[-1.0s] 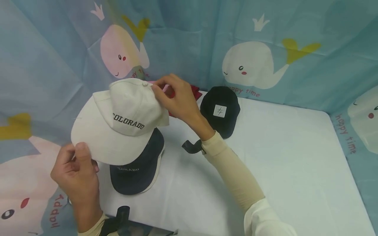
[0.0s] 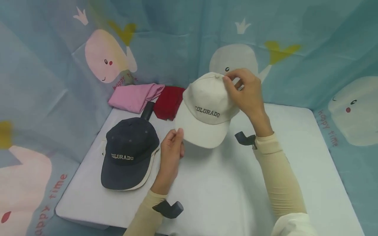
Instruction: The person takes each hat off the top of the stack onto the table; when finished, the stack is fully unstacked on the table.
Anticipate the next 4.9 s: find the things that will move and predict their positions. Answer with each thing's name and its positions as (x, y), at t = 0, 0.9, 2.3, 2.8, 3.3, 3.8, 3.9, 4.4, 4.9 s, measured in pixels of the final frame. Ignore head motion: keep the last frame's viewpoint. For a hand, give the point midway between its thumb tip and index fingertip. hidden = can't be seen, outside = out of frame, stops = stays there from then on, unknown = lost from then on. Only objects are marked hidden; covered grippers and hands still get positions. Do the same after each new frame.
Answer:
off-white Colorado cap: hidden (253, 107) (250, 119) stops

